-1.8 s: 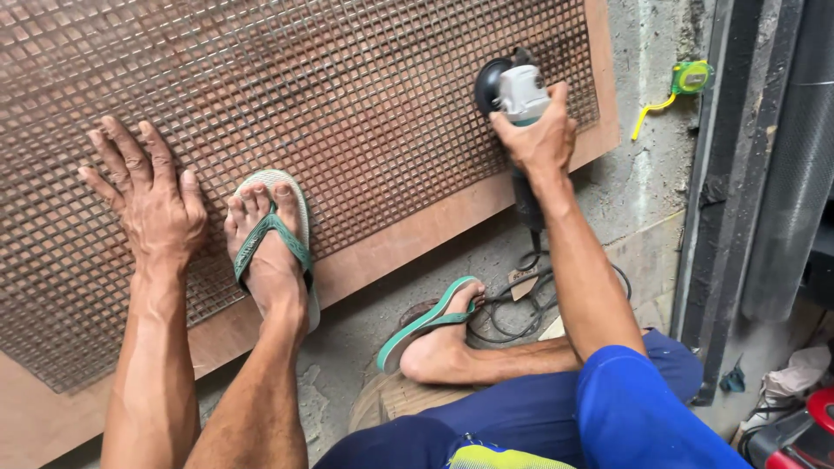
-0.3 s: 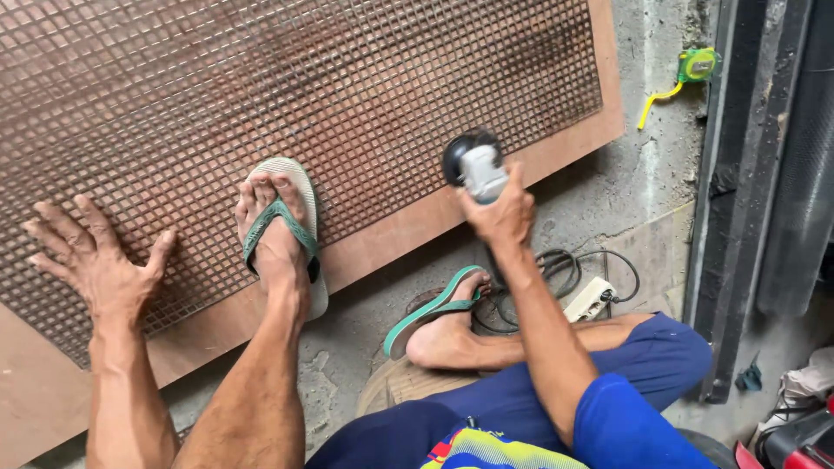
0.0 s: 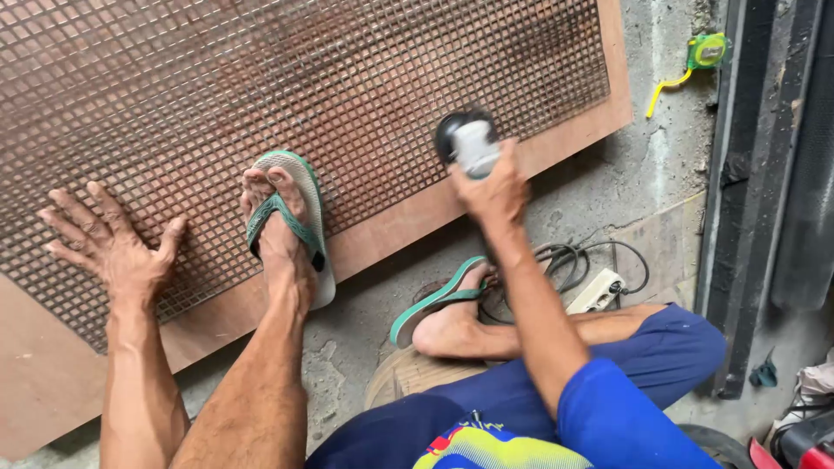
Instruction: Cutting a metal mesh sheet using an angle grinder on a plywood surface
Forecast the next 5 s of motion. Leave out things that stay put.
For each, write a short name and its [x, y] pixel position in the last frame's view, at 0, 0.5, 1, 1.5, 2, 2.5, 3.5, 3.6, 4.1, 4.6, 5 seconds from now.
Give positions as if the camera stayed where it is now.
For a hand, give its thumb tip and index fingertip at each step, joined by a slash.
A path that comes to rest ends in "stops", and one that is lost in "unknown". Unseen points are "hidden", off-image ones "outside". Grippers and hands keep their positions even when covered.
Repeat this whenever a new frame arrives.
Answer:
teal angle grinder: [481, 175] [477, 192] [562, 124] [499, 190] [475, 182] [575, 75] [561, 115] [568, 109] [454, 150] [609, 82] [590, 71]
left hand: [188, 220]/[97, 187] [189, 221]/[101, 183] [191, 224]/[104, 189] [193, 221]/[103, 188] [189, 230]/[101, 192] [191, 239]/[104, 200] [189, 241]/[102, 203] [189, 241]/[102, 203] [186, 251]/[98, 216] [188, 250]/[97, 212] [228, 235]/[206, 214]
right hand: [459, 163]/[494, 148] [454, 181]/[490, 168] [541, 105]/[582, 95] [475, 182]/[509, 169] [453, 173]/[489, 155] [548, 53]/[599, 34] [541, 112]/[585, 82] [550, 105]/[596, 76] [446, 151]/[479, 114] [587, 75]/[642, 55] [605, 29]/[603, 24]

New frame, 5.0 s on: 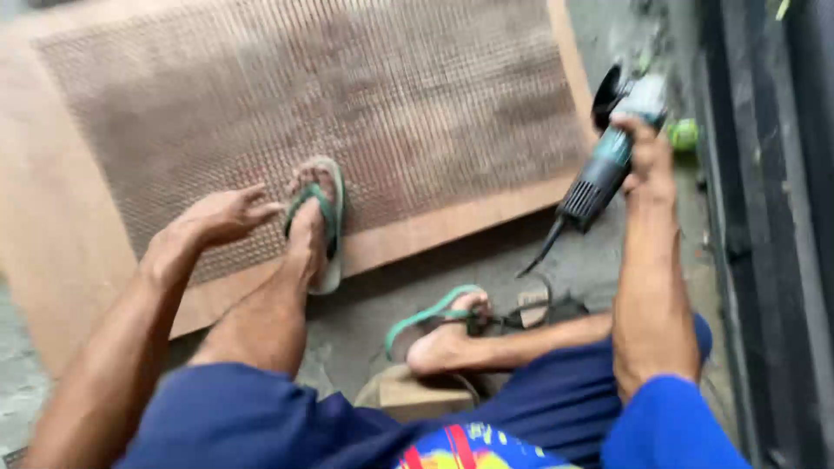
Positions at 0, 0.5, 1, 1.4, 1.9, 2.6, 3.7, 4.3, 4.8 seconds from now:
teal angle grinder: [615, 146] [539, 194] [548, 213] [548, 211] [524, 197] [531, 169] [487, 166] [492, 177] [391, 215]
metal mesh sheet: [326, 111] [326, 111] [326, 111] [326, 111] [261, 111] [286, 86] [325, 132] stops
left hand: [278, 210]/[267, 194] [540, 292]/[510, 261] [472, 271]/[471, 245] [74, 289]/[34, 281] [156, 245]/[114, 235] [200, 244]/[141, 213] [205, 247]/[170, 174] stops
right hand: [627, 110]/[628, 110] [538, 178]/[545, 170] [545, 229]/[537, 209] [526, 215]/[537, 212] [502, 200]/[525, 196] [504, 183]/[527, 172] [470, 194]/[504, 166] [480, 203]/[512, 173] [395, 239]/[418, 211]

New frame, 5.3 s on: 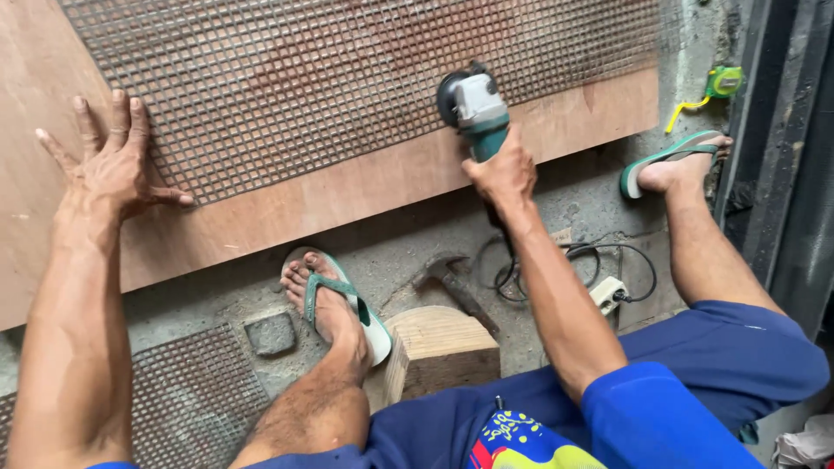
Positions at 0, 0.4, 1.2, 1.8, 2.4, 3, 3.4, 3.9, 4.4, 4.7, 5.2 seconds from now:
teal angle grinder: [485, 134] [500, 140] [491, 134] [405, 160] [540, 90] [391, 103] [425, 72] [554, 55] [465, 98] [421, 148] [536, 120]
left hand: [189, 205]/[137, 99] [189, 207]/[138, 102] [205, 210]/[152, 105] [217, 208]/[165, 100] [223, 203]/[169, 94] [223, 200]/[169, 96] [225, 201]/[171, 93] [226, 199]/[173, 92] [226, 203]/[175, 96] stops
right hand: [474, 161]/[504, 132] [482, 163]/[516, 133] [478, 165]/[505, 134] [409, 190]/[431, 155] [522, 116]/[553, 91] [398, 129]/[419, 94] [427, 107]/[450, 69] [538, 88]/[570, 56] [466, 134]/[483, 94] [426, 175]/[448, 142] [520, 149]/[549, 120]

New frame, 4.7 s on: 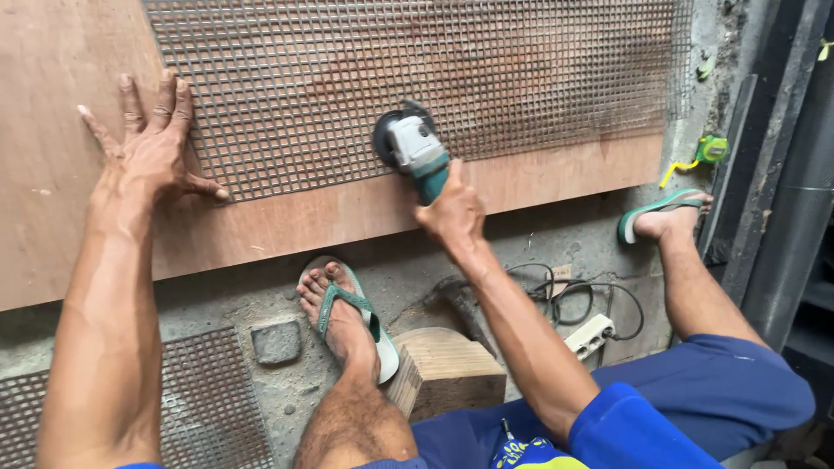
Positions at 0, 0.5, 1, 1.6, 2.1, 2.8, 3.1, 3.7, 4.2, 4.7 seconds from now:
teal angle grinder: [427, 172] [534, 160] [478, 179] [454, 154] [560, 108] [510, 110] [566, 117] [470, 70] [347, 140] [380, 117]
left hand: [224, 198]/[183, 84] [222, 200]/[183, 89] [218, 199]/[178, 86] [220, 200]/[179, 84] [219, 196]/[178, 81] [220, 195]/[179, 80] [221, 200]/[185, 86] [219, 202]/[178, 86] [212, 204]/[159, 84] [213, 205]/[165, 87]
right hand: [428, 198]/[454, 169] [517, 184]/[545, 162] [466, 204]/[495, 176] [454, 181]/[477, 155] [541, 129]/[575, 109] [504, 139]/[535, 110] [546, 136]/[582, 119] [458, 102]/[487, 72] [365, 164]/[374, 132] [386, 149]/[396, 116]

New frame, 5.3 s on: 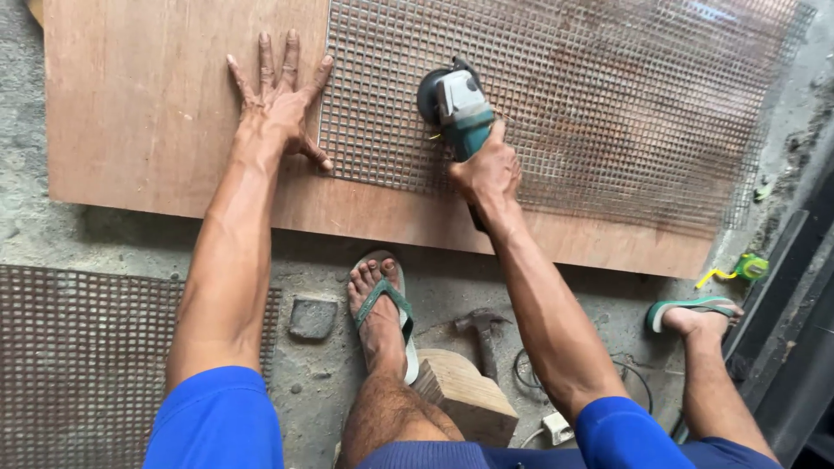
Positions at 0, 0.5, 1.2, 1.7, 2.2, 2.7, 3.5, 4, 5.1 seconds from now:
teal angle grinder: [469, 130] [494, 134] [603, 114] [590, 74] [579, 49] [633, 31] outside outside outside
left hand: [325, 171]/[329, 56] [327, 165]/[328, 52] [331, 157]/[327, 50] [317, 164]/[319, 50] [319, 158]/[324, 45] [319, 161]/[321, 47] [315, 165]/[319, 49] [317, 165]/[321, 49] [311, 170]/[311, 49]
right hand: [472, 159]/[492, 137] [491, 165]/[518, 141] [582, 142]/[624, 119] [574, 98]/[613, 80] [567, 81]/[601, 57] [604, 50]/[649, 40] outside/[636, 0] outside outside

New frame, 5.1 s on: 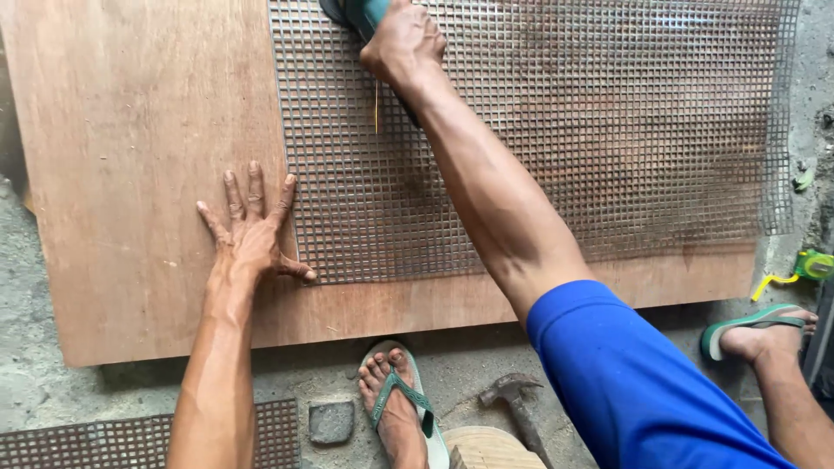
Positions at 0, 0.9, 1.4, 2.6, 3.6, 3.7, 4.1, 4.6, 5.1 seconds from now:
teal angle grinder: [369, 16] [540, 20] [569, 37] [580, 35] [563, 34] [590, 43] [579, 40] [577, 39] [572, 29]
right hand: [430, 19]/[438, 31] [527, 52]/[569, 22] [549, 67]/[590, 40] [563, 58]/[601, 34] [540, 62]/[594, 32] [568, 71]/[611, 51] [556, 65]/[600, 44] [555, 68]/[598, 45] [548, 63]/[592, 36]

